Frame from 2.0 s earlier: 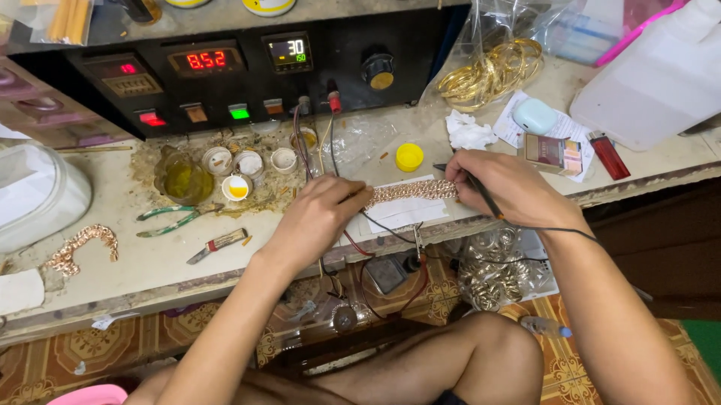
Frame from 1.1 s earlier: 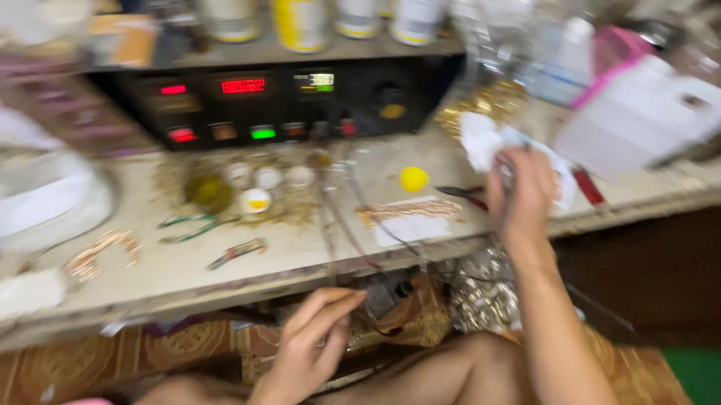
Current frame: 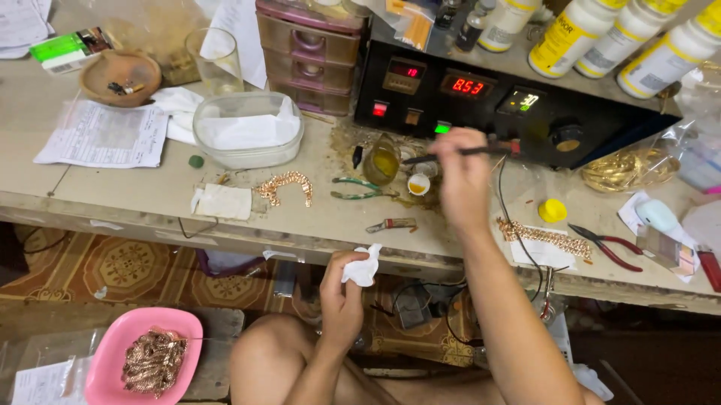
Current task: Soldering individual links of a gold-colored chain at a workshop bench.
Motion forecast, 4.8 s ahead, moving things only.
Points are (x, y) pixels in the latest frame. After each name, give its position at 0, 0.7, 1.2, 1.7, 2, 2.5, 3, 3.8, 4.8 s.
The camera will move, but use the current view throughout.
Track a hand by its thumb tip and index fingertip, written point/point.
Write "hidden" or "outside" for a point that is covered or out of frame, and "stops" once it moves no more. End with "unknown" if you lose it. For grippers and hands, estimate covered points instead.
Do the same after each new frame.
black wired pen tool: (462, 152) (419, 152) (416, 156) (416, 155) (415, 157) (413, 158) (434, 168) (525, 307) (523, 323)
crumpled white tissue: (362, 267) (362, 267) (378, 262) (373, 259) (378, 262) (374, 260) (374, 249) (443, 308) (419, 312)
left hand: (356, 272)/(368, 259) (354, 274)/(368, 258) (366, 272)/(375, 247) (365, 271)/(366, 245) (370, 270)/(377, 251) (363, 271)/(368, 265) (366, 272)/(367, 244) (429, 311)/(431, 306) (419, 327)/(415, 316)
right hand: (445, 143)/(433, 151) (398, 149)/(392, 126) (392, 155)/(383, 136) (393, 153)/(382, 135) (398, 151)/(391, 133) (394, 155)/(383, 138) (425, 158)/(406, 151) (522, 302)/(479, 306) (563, 331)/(551, 318)

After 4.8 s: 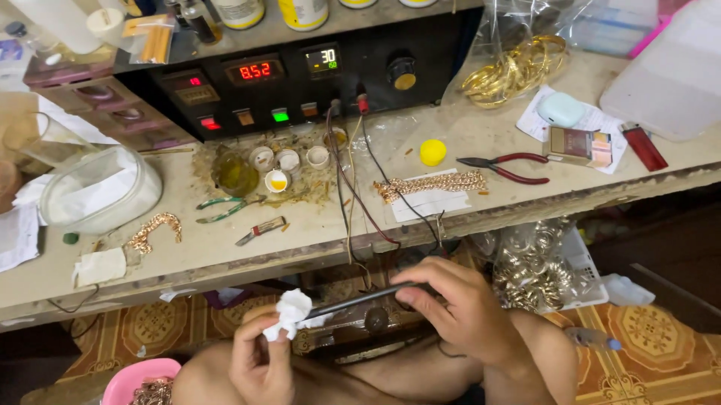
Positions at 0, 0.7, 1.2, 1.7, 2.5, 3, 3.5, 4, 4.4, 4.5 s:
black wired pen tool: (358, 299) (292, 307) (303, 294) (282, 289) (273, 289) (276, 300) (286, 300) (313, 297) (331, 300) (349, 299)
crumpled white tissue: (292, 312) (299, 327) (300, 310) (285, 307) (267, 305) (283, 319) (300, 324) (291, 323) (272, 332) (279, 338)
small orange pen nib: hidden hidden hidden (341, 295) (325, 217) stops
left hand: (283, 329)/(278, 319) (259, 314)/(287, 306) (268, 288)/(280, 278) (247, 288)/(262, 277) (237, 293)/(245, 285) (245, 304)/(261, 293) (268, 302)/(287, 293) (262, 302)/(279, 267) (264, 312)/(267, 301) (280, 318)/(282, 309)
right hand: (401, 294)/(393, 282) (339, 315)/(331, 306) (341, 308)/(338, 297) (345, 311)/(342, 291) (330, 224)/(325, 209) (337, 313)/(324, 282) (349, 322)/(337, 294) (357, 316)/(346, 302) (384, 305)/(371, 287) (393, 300)/(385, 290)

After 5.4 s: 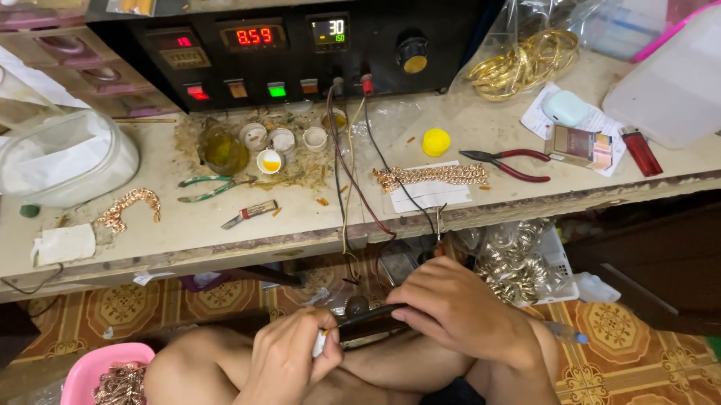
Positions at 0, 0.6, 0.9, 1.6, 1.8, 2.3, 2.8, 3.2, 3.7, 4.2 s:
black wired pen tool: (370, 315) (394, 313) (418, 293) (429, 290) (427, 290) (425, 289) (411, 286) (391, 289) (401, 295) (369, 315)
crumpled white tissue: (320, 342) (345, 343) (336, 329) (342, 337) (340, 338) (340, 337) (334, 326) (328, 298) (329, 316) (320, 330)
left hand: (327, 328)/(325, 331) (354, 330)/(350, 336) (358, 320)/(356, 305) (361, 320)/(358, 312) (357, 323)/(355, 312) (358, 322)/(355, 312) (344, 318)/(343, 301) (326, 312)/(324, 273) (328, 318)/(333, 308) (313, 332)/(311, 326)
right hand: (393, 314)/(393, 303) (367, 330)/(372, 325) (380, 301)/(382, 300) (384, 309)/(387, 306) (381, 309)/(382, 307) (378, 308)/(378, 308) (369, 311)/(372, 303) (356, 305)/(358, 301) (352, 305)/(353, 307) (361, 322)/(362, 309)

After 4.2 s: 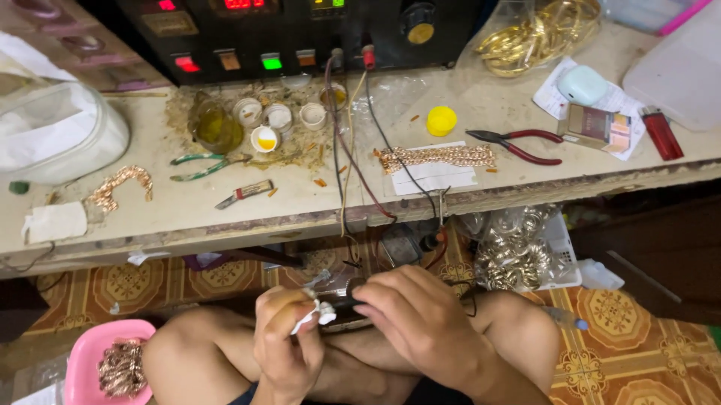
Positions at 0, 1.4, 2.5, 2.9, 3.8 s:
black wired pen tool: (366, 301) (353, 305) (369, 294) (363, 288) (342, 288)
crumpled white tissue: (315, 315) (312, 318) (322, 311) (324, 303) (305, 298)
left hand: (308, 317)/(306, 310) (311, 318)/(310, 311) (312, 307)/(320, 304) (321, 299)/(324, 293) (313, 295)/(314, 290)
right hand: (357, 308)/(358, 294) (360, 307)/(357, 293) (379, 297)/(373, 284) (368, 291)/(363, 281) (341, 292)/(342, 280)

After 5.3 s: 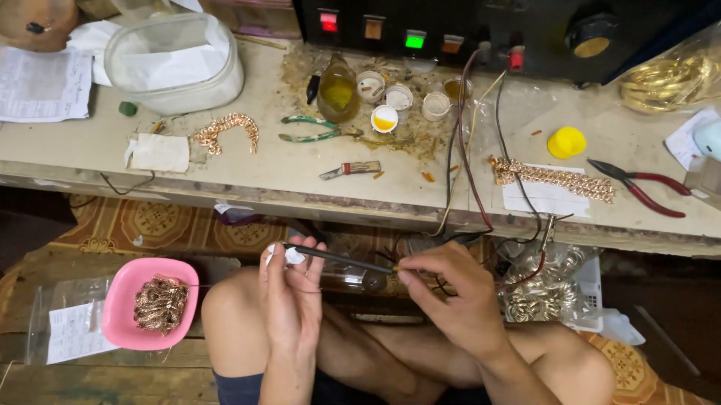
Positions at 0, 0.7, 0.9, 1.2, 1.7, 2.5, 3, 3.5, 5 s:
black wired pen tool: (340, 259) (342, 257) (329, 248) (329, 247) (338, 251) (338, 251) (342, 253) (357, 260) (338, 267)
crumpled white tissue: (286, 255) (283, 255) (278, 248) (277, 247) (288, 248) (290, 249) (295, 248) (303, 252) (281, 234)
left hand: (278, 249)/(279, 250) (275, 250)/(277, 247) (264, 242)/(265, 243) (265, 243)/(267, 242) (275, 242)/(277, 242) (279, 242)/(281, 243) (283, 241)/(286, 242) (289, 245)/(291, 246) (270, 224)/(284, 231)
right hand: (401, 276)/(401, 268) (397, 279)/(403, 258) (436, 183)/(438, 167) (423, 183)/(429, 169) (436, 178)/(438, 170) (384, 192)/(373, 179) (431, 241)/(426, 241) (431, 280)/(425, 277) (386, 303)/(383, 297)

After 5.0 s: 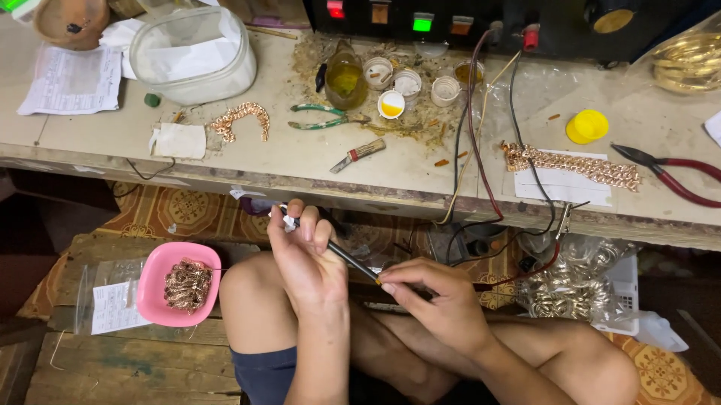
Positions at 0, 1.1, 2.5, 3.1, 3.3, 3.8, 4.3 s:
black wired pen tool: (340, 252) (338, 254) (521, 304) (707, 214) outside outside outside
crumpled white tissue: (287, 219) (293, 217) (376, 253) (634, 163) (684, 114) stops
left hand: (277, 209)/(290, 217) (284, 207)/(295, 217) (375, 259)/(393, 243) (679, 329)/(654, 276) outside outside (552, 263)/(565, 243)
right hand: (386, 287)/(383, 281) (374, 298)/(371, 286) (529, 333)/(520, 283) (657, 188)/(688, 175) (718, 146)/outside outside outside

